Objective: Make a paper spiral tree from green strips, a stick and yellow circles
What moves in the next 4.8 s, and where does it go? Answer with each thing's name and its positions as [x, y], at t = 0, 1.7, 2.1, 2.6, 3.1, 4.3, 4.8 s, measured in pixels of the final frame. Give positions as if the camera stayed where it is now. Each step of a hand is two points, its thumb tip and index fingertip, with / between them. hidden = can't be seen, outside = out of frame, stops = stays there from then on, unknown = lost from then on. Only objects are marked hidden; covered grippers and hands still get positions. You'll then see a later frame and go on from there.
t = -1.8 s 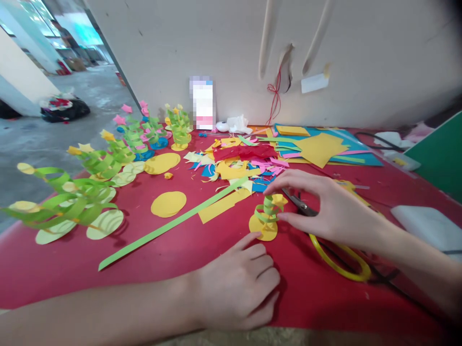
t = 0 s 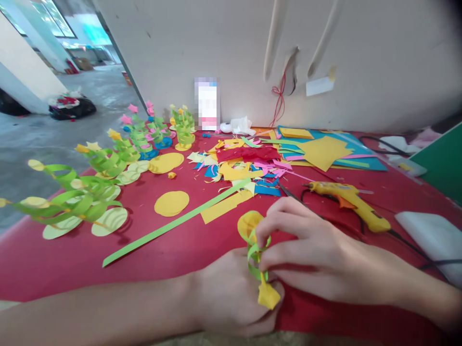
green paper spiral tree with yellow star and base: [258, 259] [257, 231] [243, 217] [246, 217] [248, 219] stops
yellow hot glue gun: [350, 200] [350, 200] [346, 194] [378, 168] [321, 143] [314, 150] [300, 155]
left hand: [284, 309]/[269, 299] [257, 225]/[263, 226] [240, 214]/[248, 214] [243, 215]/[250, 211] [246, 217]/[252, 219] stops
right hand: [276, 264]/[265, 275] [318, 179]/[319, 186] [353, 210]/[351, 207] [364, 194]/[368, 183] [319, 188]/[332, 171] [329, 185]/[337, 164] [322, 192]/[337, 181]

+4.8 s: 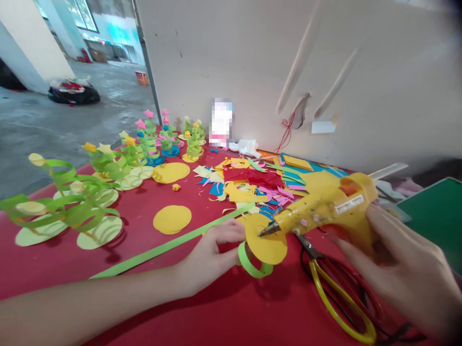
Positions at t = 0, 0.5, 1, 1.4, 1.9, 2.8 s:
left hand: [256, 250]/[263, 252] [255, 250]/[258, 259] [257, 249]/[260, 262] [258, 250]/[261, 259] [258, 252]/[264, 259] [257, 253]/[259, 269]
right hand: [336, 237]/[349, 227] [331, 235]/[343, 222] [328, 236]/[342, 215] [331, 237]/[341, 212] [333, 232]/[345, 206] [328, 232]/[344, 219]

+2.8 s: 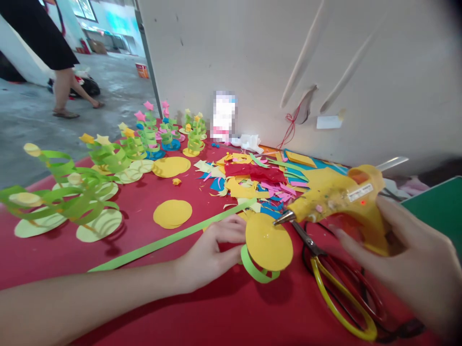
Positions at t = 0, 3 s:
right hand: [332, 229]/[349, 216] [340, 214]/[353, 224]

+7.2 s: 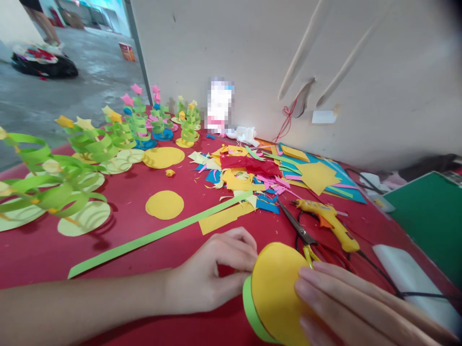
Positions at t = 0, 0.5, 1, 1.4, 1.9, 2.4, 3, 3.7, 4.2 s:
green paper spiral tree with yellow star and base: [261, 308] [262, 308] [262, 306] [263, 302] [267, 284] [280, 269] [289, 314] [291, 319] [289, 343]
yellow paper circle: hidden [281, 288] [280, 287] [276, 277] [272, 241] [292, 217] [280, 243] [282, 258] [278, 279]
left hand: [270, 287]/[241, 306] [271, 287]/[246, 304] [270, 281]/[247, 306] [271, 282]/[260, 303] [281, 282]/[268, 288] [255, 235]/[261, 227] [266, 255]/[294, 238] [266, 253]/[294, 244] [269, 265]/[298, 251]

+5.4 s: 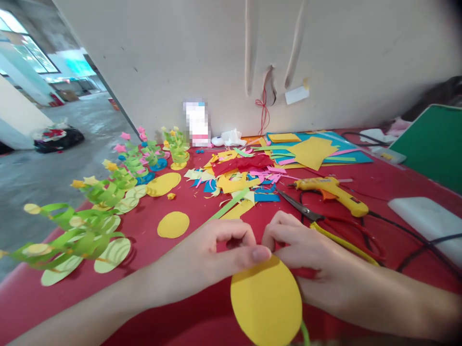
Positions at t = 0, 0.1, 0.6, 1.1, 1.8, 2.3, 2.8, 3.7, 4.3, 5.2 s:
green paper spiral tree with yellow star and base: [278, 312] [281, 315] [281, 316] [283, 319] [299, 301] [302, 309] [296, 307] [283, 314] [275, 308] [275, 299]
yellow paper circle: [266, 301] [269, 302] [271, 305] [271, 308] [273, 245] [269, 255] [264, 257] [253, 276] [252, 275] [256, 263]
left hand: [264, 251]/[246, 266] [268, 259]/[247, 270] [276, 265]/[253, 281] [280, 263]/[261, 279] [245, 272]/[275, 224] [268, 307]/[281, 233] [261, 281]/[284, 233] [259, 286]/[288, 234] [273, 310]/[290, 238] [263, 278]/[281, 237]
right hand: [277, 272]/[278, 290] [274, 272]/[280, 292] [268, 279]/[275, 297] [270, 289]/[264, 304] [276, 288]/[271, 283] [279, 297]/[272, 304] [271, 296]/[262, 300] [273, 305]/[260, 307] [275, 308]/[264, 298] [278, 310]/[274, 297]

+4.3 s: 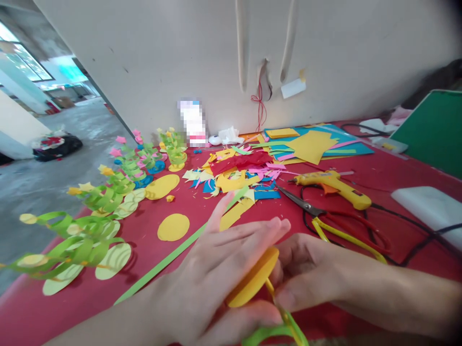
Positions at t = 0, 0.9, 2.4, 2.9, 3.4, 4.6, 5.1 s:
green paper spiral tree with yellow star and base: [278, 312] [277, 302] [272, 257] [274, 251] [278, 245] [253, 223] [252, 225]
yellow paper circle: [253, 278] [257, 265] [257, 204] [258, 202] [264, 198] [254, 239] [252, 242]
left hand: [276, 315]/[291, 237] [265, 280]/[281, 236] unknown
right hand: [278, 312]/[267, 300] [281, 313]/[277, 299] [267, 221]/[274, 232] [266, 215]/[270, 223] [269, 216]/[267, 218] [290, 204]/[286, 192] [280, 207]/[275, 202]

